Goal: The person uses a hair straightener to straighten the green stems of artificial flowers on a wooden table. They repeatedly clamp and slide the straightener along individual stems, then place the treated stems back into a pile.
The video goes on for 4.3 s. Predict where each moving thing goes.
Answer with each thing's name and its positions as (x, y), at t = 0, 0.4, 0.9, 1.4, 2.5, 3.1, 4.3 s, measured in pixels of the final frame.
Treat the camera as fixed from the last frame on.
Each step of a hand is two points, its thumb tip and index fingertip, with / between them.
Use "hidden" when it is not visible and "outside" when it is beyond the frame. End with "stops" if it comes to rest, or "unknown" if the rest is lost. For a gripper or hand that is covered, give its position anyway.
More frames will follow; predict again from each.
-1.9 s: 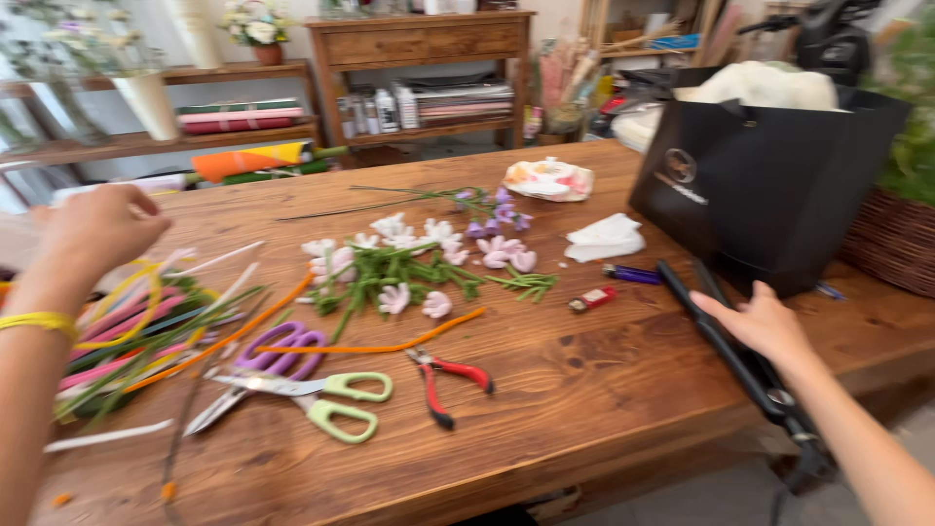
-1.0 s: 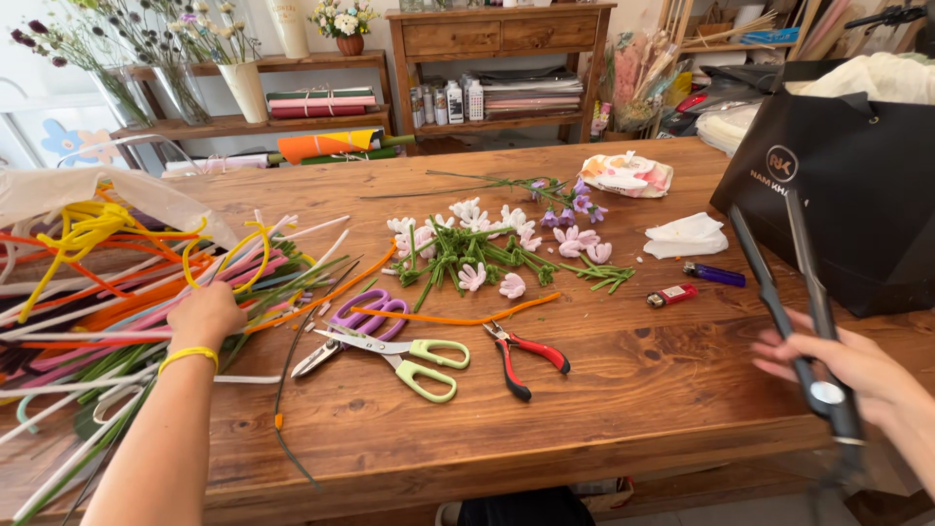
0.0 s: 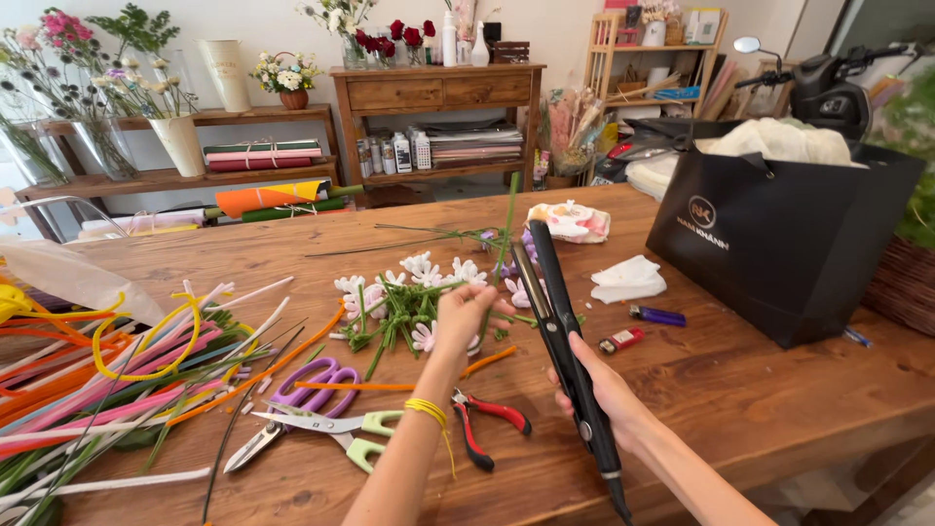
black hair straightener: (570, 348) (548, 363) (527, 375) stops
green pipe-cleaner stem: (494, 278) (455, 279) (488, 315) (489, 321) (497, 325) (498, 333) (498, 343)
left hand: (493, 292)/(498, 299) (464, 303)/(467, 307) (489, 333)/(489, 338) (491, 332)/(492, 338) (497, 346)/(497, 349) (496, 339)/(498, 344) (500, 345)/(502, 353)
right hand: (571, 336)/(551, 359) (547, 344)/(517, 362) (519, 373)/(517, 395) (521, 369)/(519, 389) stops

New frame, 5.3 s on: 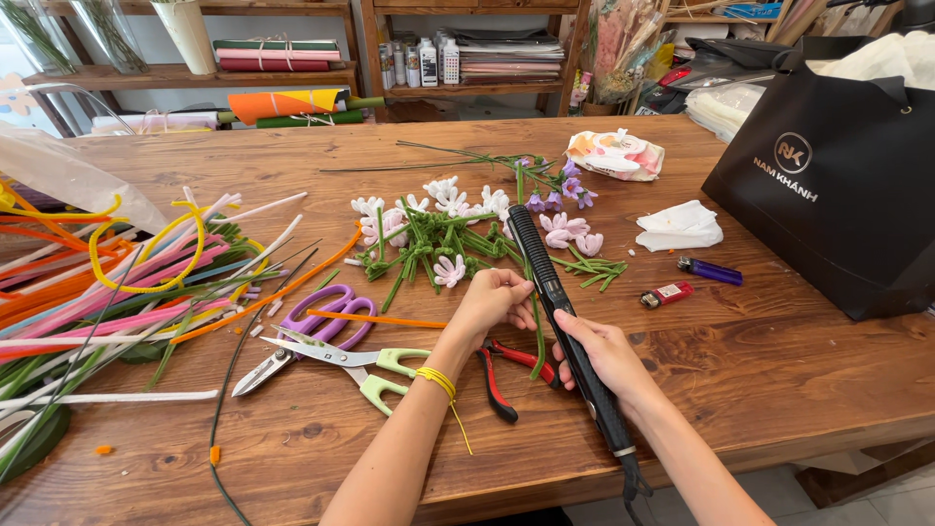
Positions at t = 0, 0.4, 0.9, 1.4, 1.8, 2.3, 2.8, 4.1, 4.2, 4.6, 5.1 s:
green pipe-cleaner stem: (530, 281) (530, 280) (533, 281) (538, 285) (537, 287) (536, 289) (542, 296) (524, 282) (525, 282) (526, 285) (529, 290)
left hand: (533, 283)/(535, 294) (533, 284)/(533, 294) (533, 289)/(533, 295) (537, 297)/(538, 301) (539, 296)/(540, 302) (536, 301)/(538, 307) (541, 304)/(540, 310) (522, 295)/(524, 297) (522, 295)/(524, 297) (524, 296)/(525, 299) (526, 302)/(526, 304)

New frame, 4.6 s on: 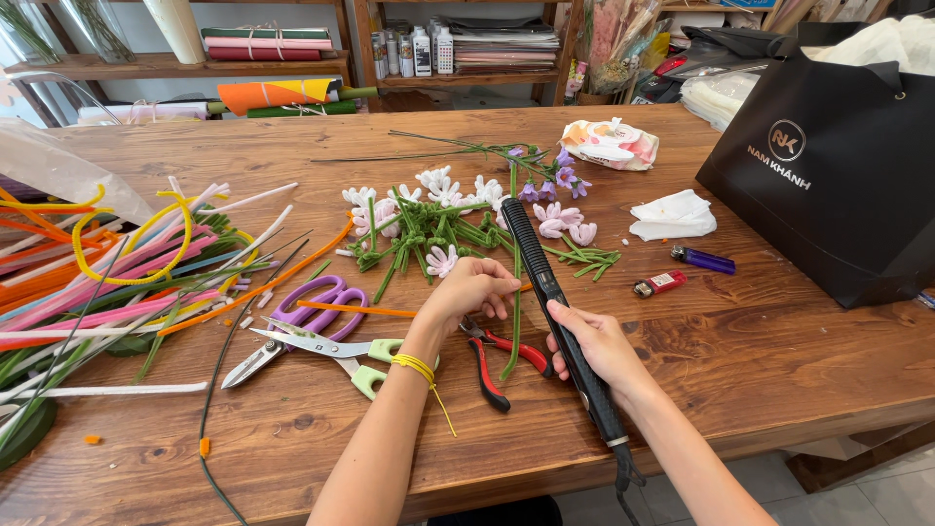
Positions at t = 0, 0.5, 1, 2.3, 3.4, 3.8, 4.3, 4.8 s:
black hair straightener: (562, 320) (564, 319) (561, 319) (564, 320) (564, 321) (565, 320) (568, 317) (578, 308)
green pipe-cleaner stem: (517, 275) (520, 280) (521, 283) (523, 297) (528, 314) (526, 319) (517, 323) (493, 313)
left hand: (515, 286)/(517, 289) (517, 292)/(518, 294) (521, 279)/(521, 282) (521, 297)/(524, 301) (531, 314)/(527, 317) (529, 322)/(525, 323) (520, 328)/(516, 330) (499, 306)/(496, 310)
right hand: (547, 303)/(543, 328) (548, 302)/(544, 327) (547, 305)/(544, 330) (548, 304)/(544, 331) (550, 303)/(546, 332) (551, 303)/(547, 332) (553, 300)/(549, 331) (572, 291)/(557, 316)

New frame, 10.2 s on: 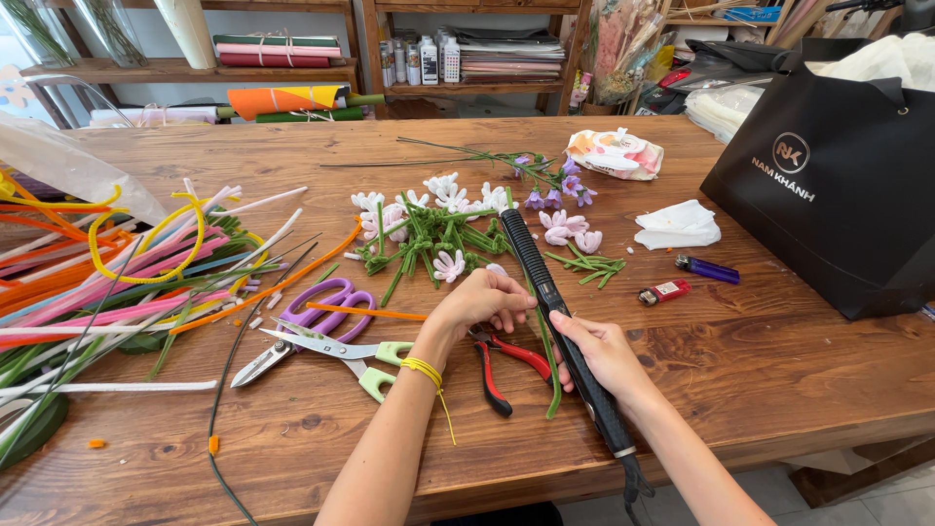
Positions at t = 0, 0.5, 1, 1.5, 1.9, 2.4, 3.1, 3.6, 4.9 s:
green pipe-cleaner stem: (538, 304) (539, 312) (541, 316) (541, 317) (541, 318) (543, 329) (547, 329) (547, 338) (546, 341)

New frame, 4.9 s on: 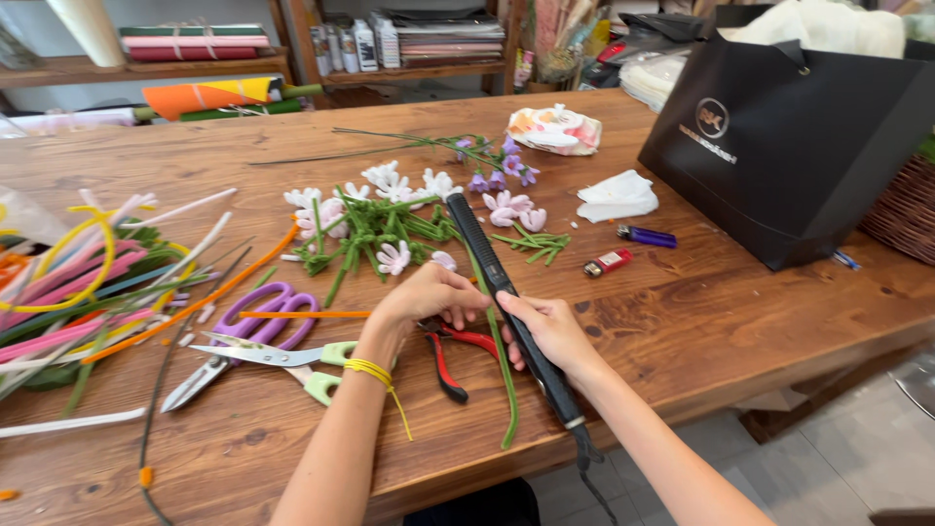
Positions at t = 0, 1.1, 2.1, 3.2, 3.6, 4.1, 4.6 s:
green pipe-cleaner stem: (494, 324) (494, 329) (497, 328) (495, 330) (494, 334) (490, 342) (490, 344)

